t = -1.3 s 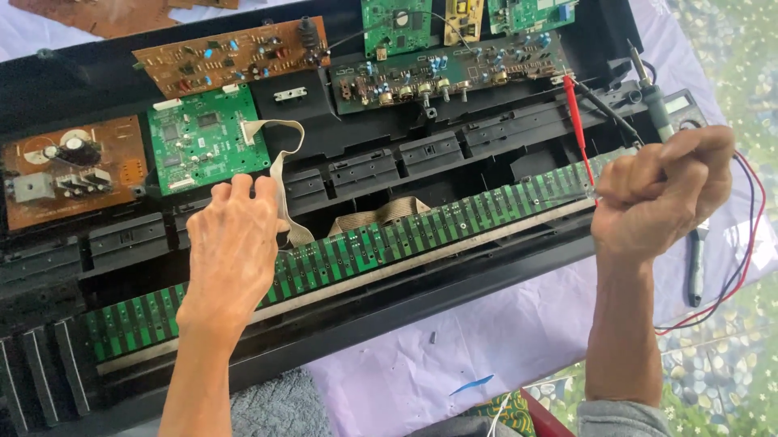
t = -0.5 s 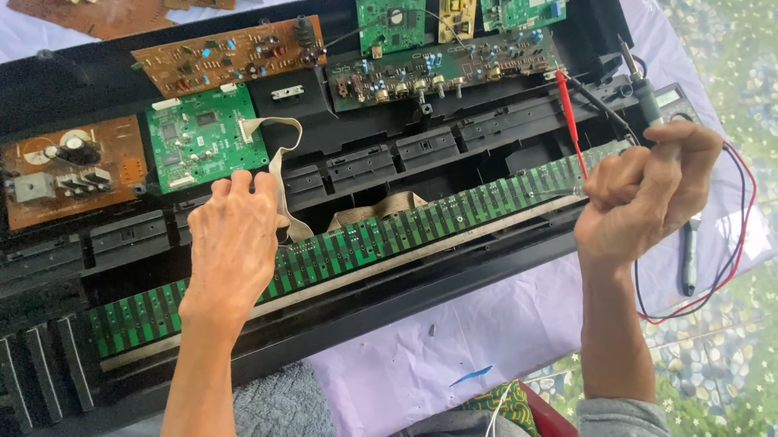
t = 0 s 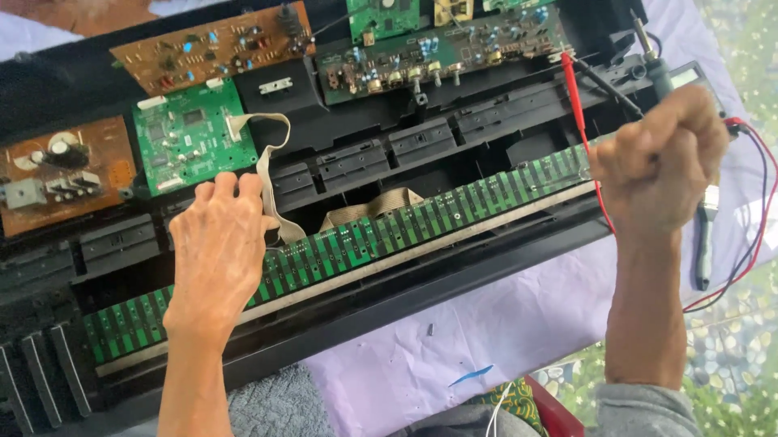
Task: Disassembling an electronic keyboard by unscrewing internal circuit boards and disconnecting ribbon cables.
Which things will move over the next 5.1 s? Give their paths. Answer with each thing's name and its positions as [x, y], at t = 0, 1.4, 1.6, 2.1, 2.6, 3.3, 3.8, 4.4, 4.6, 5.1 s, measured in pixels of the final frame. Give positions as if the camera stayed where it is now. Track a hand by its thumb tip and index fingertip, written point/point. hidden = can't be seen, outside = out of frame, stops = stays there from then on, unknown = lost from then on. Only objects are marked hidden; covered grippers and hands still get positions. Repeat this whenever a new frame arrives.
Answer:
clear-handled screwdriver: [592, 176] [587, 175] [583, 177] [588, 173] [583, 182] [581, 179] [573, 183] [579, 189] [572, 184] [599, 177]
left hand: [268, 216]/[251, 205] [266, 221]/[250, 209] [267, 219]/[249, 206] [266, 220]/[248, 207] [265, 219]/[251, 206] [264, 221]/[251, 208] [266, 223]/[252, 209] [266, 224]/[251, 211] [265, 225]/[252, 210] [252, 233]/[248, 209]
right hand: [652, 126]/[657, 142] [645, 128]/[655, 134] [671, 120]/[660, 97] [632, 127]/[638, 130] [651, 138]/[653, 143] [637, 141]/[642, 155] [629, 115]/[629, 121] [672, 134]/[664, 125] [643, 125]/[636, 129] [629, 135]/[646, 128]

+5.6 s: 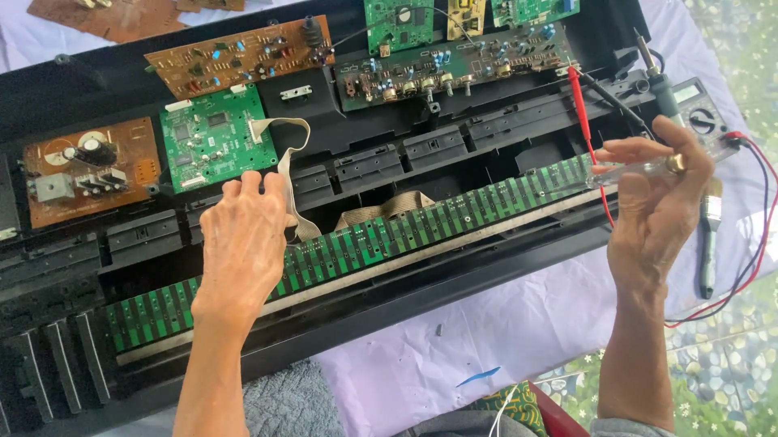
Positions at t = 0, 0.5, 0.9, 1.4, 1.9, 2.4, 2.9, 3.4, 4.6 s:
clear-handled screwdriver: [617, 175] [613, 172] [613, 173] [614, 175] [606, 170] [613, 164] [584, 183] [598, 174] [578, 186]
right hand: [627, 166]/[663, 127] [613, 172]/[635, 145] [627, 167]/[659, 134] [608, 158]/[691, 146] [580, 164]/[659, 152] [586, 168]/[670, 143] [675, 136]/[644, 158] [657, 121]/[654, 103] [622, 148]/[614, 147]

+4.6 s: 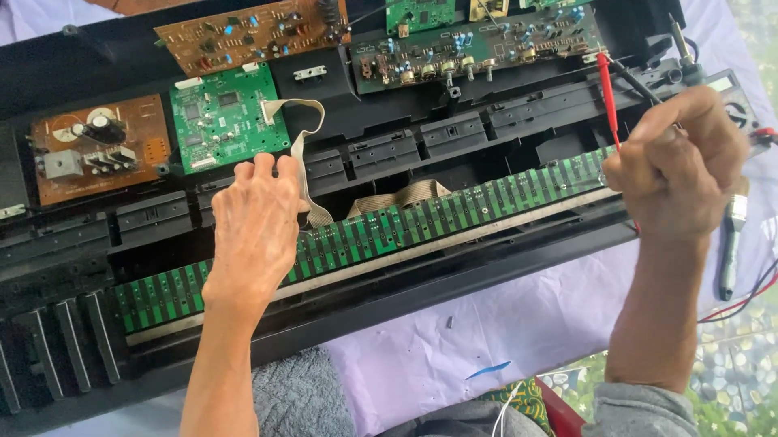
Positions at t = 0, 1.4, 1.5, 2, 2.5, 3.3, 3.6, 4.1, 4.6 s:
clear-handled screwdriver: [605, 177] [619, 175] [617, 176] [614, 187] [620, 192] [610, 190] [666, 192] [599, 211] [591, 211]
right hand: [656, 137]/[648, 136] [701, 113]/[685, 124] [709, 106]/[684, 102] [702, 141]/[682, 151] [743, 156]/[713, 146] [703, 145]/[674, 163] outside/[751, 147] [567, 196]/[569, 182] [568, 189]/[574, 189]

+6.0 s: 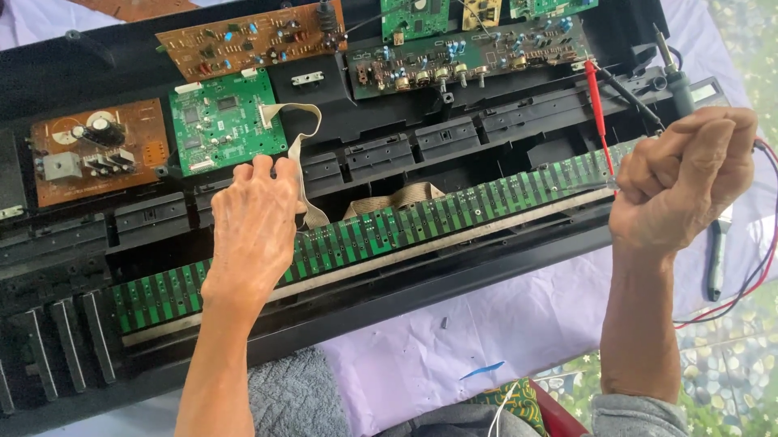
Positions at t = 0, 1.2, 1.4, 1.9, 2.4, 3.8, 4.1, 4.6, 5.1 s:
clear-handled screwdriver: [613, 183] [610, 177] [612, 177] [611, 176] [617, 189] [623, 178] [612, 193] [628, 185] [611, 187]
left hand: [283, 207]/[280, 183] [283, 206]/[281, 184] [281, 206]/[280, 184] [284, 206]/[281, 183] [280, 207]/[281, 185] [297, 193]/[284, 182] [297, 196]/[283, 184] [302, 202]/[289, 182] [302, 202]/[289, 180]
right hand: [722, 132]/[691, 141] [713, 120]/[675, 108] [713, 112]/[681, 112] [686, 143]/[665, 110] [744, 165]/[702, 153] [728, 117]/[735, 106] [681, 140]/[680, 158] [728, 127]/[695, 113] [676, 143]/[655, 136]

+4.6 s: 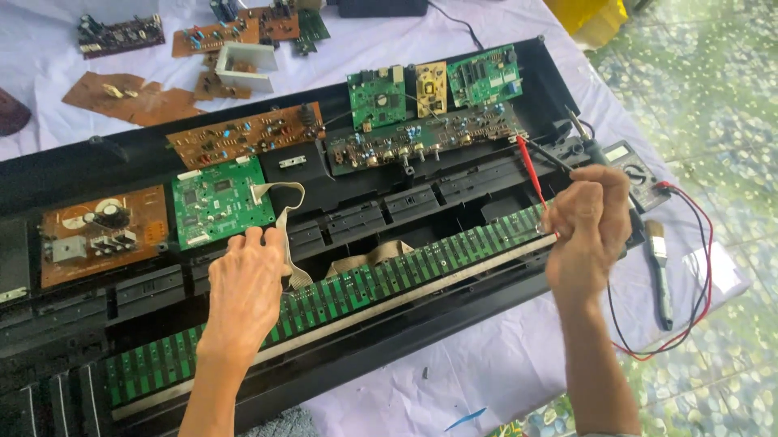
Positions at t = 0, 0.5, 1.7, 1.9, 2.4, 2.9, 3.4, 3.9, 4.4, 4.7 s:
clear-handled screwdriver: [543, 228] [535, 232] [539, 231] [535, 233] [527, 237] [520, 240] [534, 252] [517, 252] [562, 232] [537, 237]
left hand: [284, 269]/[271, 252] [284, 269]/[272, 251] [264, 270]/[263, 251] [276, 276]/[285, 253] [270, 273]/[276, 252] [262, 274]/[259, 250] [258, 274]/[256, 254] [266, 271]/[254, 254] [263, 271]/[252, 254] [255, 272]/[252, 255]
right hand: [596, 180]/[576, 172] [573, 194]/[555, 190] [582, 184]/[579, 183] [590, 201]/[589, 194] [521, 186]/[514, 206] [547, 219]/[542, 210] [505, 246]/[503, 233] [499, 245]/[500, 244] [567, 209]/[562, 204] [596, 192]/[577, 190]

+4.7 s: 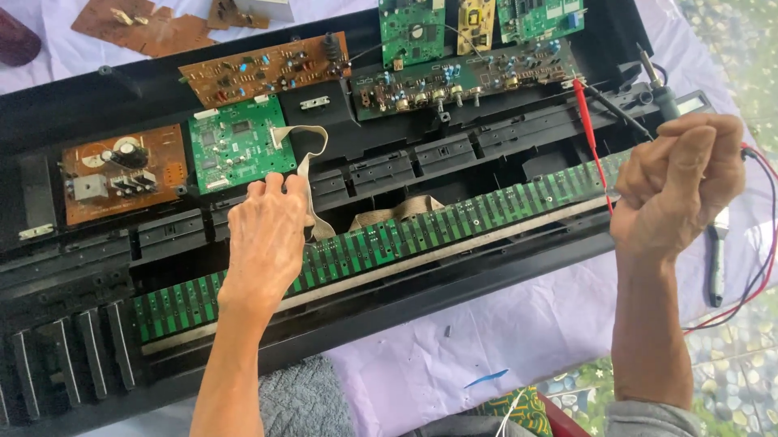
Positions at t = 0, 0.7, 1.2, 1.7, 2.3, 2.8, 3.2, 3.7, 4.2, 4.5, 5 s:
clear-handled screwdriver: [614, 194] [597, 190] [595, 185] [593, 178] [602, 183] [590, 187] [594, 187] [599, 187] [595, 191] [623, 194] [577, 213]
right hand: [706, 141]/[674, 141] [674, 148]/[640, 141] [666, 128]/[650, 121] [685, 111]/[637, 121] [671, 120]/[655, 137] [672, 140]/[625, 153] [702, 154]/[664, 140] [683, 140]/[653, 127] [681, 164]/[645, 151] [698, 124]/[688, 128] [545, 203]/[550, 198]

